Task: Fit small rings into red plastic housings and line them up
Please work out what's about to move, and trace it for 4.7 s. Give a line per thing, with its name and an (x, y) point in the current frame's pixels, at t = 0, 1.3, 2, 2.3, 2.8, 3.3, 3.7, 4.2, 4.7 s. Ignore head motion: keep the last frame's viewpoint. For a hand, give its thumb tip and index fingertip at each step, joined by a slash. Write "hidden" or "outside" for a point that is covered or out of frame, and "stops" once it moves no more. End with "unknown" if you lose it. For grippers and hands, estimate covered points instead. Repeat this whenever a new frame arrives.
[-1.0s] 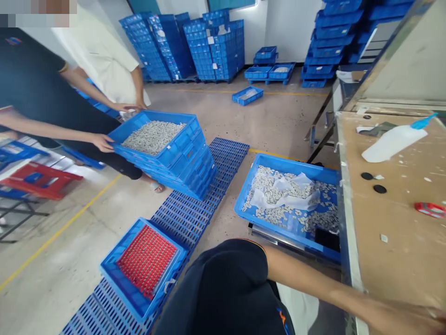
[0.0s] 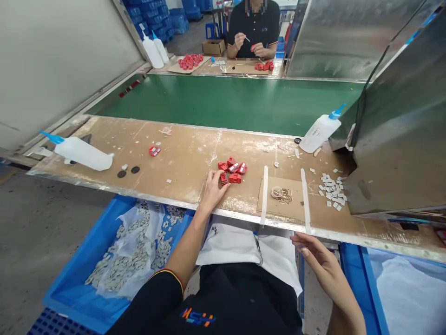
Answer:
red toy car shell: (225, 178) (262, 204) stops
thin wooden glue stick: hidden hidden (281, 197) (280, 196) (286, 199) (269, 201) (268, 202) (288, 195) (291, 194)
left hand: (226, 185)/(225, 174) (264, 207)/(266, 199) (264, 206)/(265, 199) (265, 207)/(266, 200) stops
right hand: (300, 246)/(292, 234) (283, 198)/(280, 193) (282, 194)/(277, 192) (285, 191)/(279, 190) (293, 195)/(288, 195) (279, 199)/(272, 198) (276, 199)/(270, 199) (294, 193)/(289, 192) (320, 186)/(315, 182)

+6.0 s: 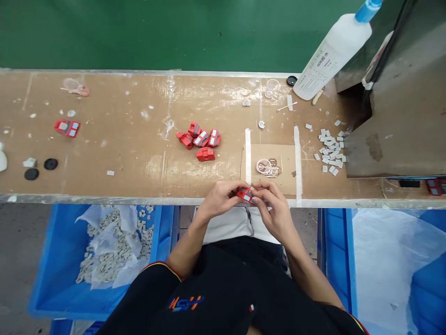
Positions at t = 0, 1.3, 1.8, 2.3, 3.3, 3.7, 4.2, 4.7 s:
red toy car shell: (245, 195) (247, 194) (354, 211) (380, 204) (427, 190) stops
red toy car shell: (206, 154) (206, 154) (206, 154) (202, 166) (230, 184) (227, 179) (231, 183) (242, 186)
thin wooden glue stick: (281, 165) (281, 165) (281, 165) (281, 165) hidden hidden (271, 167) (265, 179)
left hand: (244, 197)/(249, 191) (248, 201)/(252, 189) (222, 166)/(221, 152) (210, 169)/(206, 158) (238, 198)/(229, 178) (225, 181)/(229, 172) (238, 187)/(236, 178) (245, 191)/(247, 181)
right hand: (254, 197)/(248, 197) (255, 197)/(253, 198) (344, 214)/(338, 216) unknown

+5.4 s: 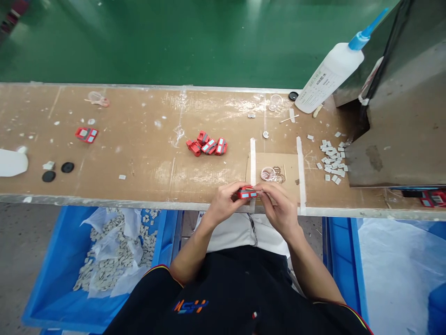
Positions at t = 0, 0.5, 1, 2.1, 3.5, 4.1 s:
red toy car shell: (247, 193) (247, 193) (250, 193) (246, 205) (252, 200) (253, 199)
thin wooden glue stick: (254, 190) (281, 177) (285, 173) stops
small grey plastic insert: hidden hidden (330, 176) (253, 200) hidden hidden
left hand: (251, 198)/(253, 188) (249, 197)/(252, 184) (250, 198)/(253, 182) (249, 206)/(251, 201) stops
right hand: (261, 191)/(252, 192) (284, 178)/(278, 179) (328, 177)/(324, 174) (257, 200)/(253, 204) (249, 207)/(248, 196) (249, 207)/(249, 198)

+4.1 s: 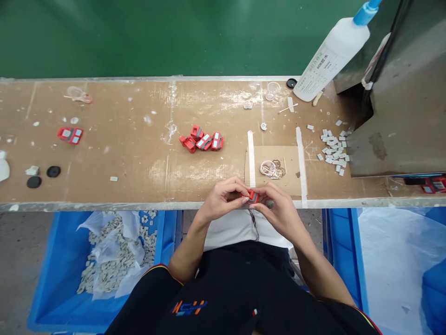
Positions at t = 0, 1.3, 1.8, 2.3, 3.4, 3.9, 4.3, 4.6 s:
red toy car shell: (254, 196) (248, 195) (364, 200) hidden (425, 187) stops
red toy car shell: (217, 141) (217, 141) (220, 142) (220, 172) (241, 186) (245, 188) stops
thin wooden glue stick: (284, 166) (284, 166) (284, 166) (284, 166) (272, 169) (273, 179) (255, 184) (253, 185)
left hand: (249, 200)/(249, 200) (250, 204)/(257, 193) (227, 143)/(223, 140) (230, 164)/(227, 163) (248, 193)/(245, 183) (248, 192)/(248, 185) stops
right hand: (249, 203)/(248, 194) (254, 198)/(258, 205) (385, 204)/(380, 208) unknown

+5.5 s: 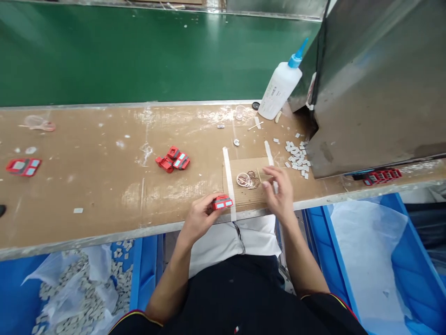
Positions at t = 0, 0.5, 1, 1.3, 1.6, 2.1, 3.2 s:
red toy car shell: (222, 203) (224, 205) (226, 219) (228, 232) (231, 244) (231, 269) (239, 245)
small grey plastic insert: hidden (303, 171) (280, 199) (232, 227) (234, 238) (239, 264) hidden
left hand: (225, 206)/(227, 198) (227, 208)/(228, 196) (228, 226)/(232, 204) (229, 235)/(232, 222) (233, 244)/(236, 231) (236, 272)/(239, 254) (235, 254)/(239, 247)
right hand: (265, 179)/(262, 170) (302, 173)/(300, 174) (275, 201)/(276, 195) (236, 228)/(233, 228) (238, 236)/(237, 241) (242, 259)/(239, 267) (241, 251)/(237, 232)

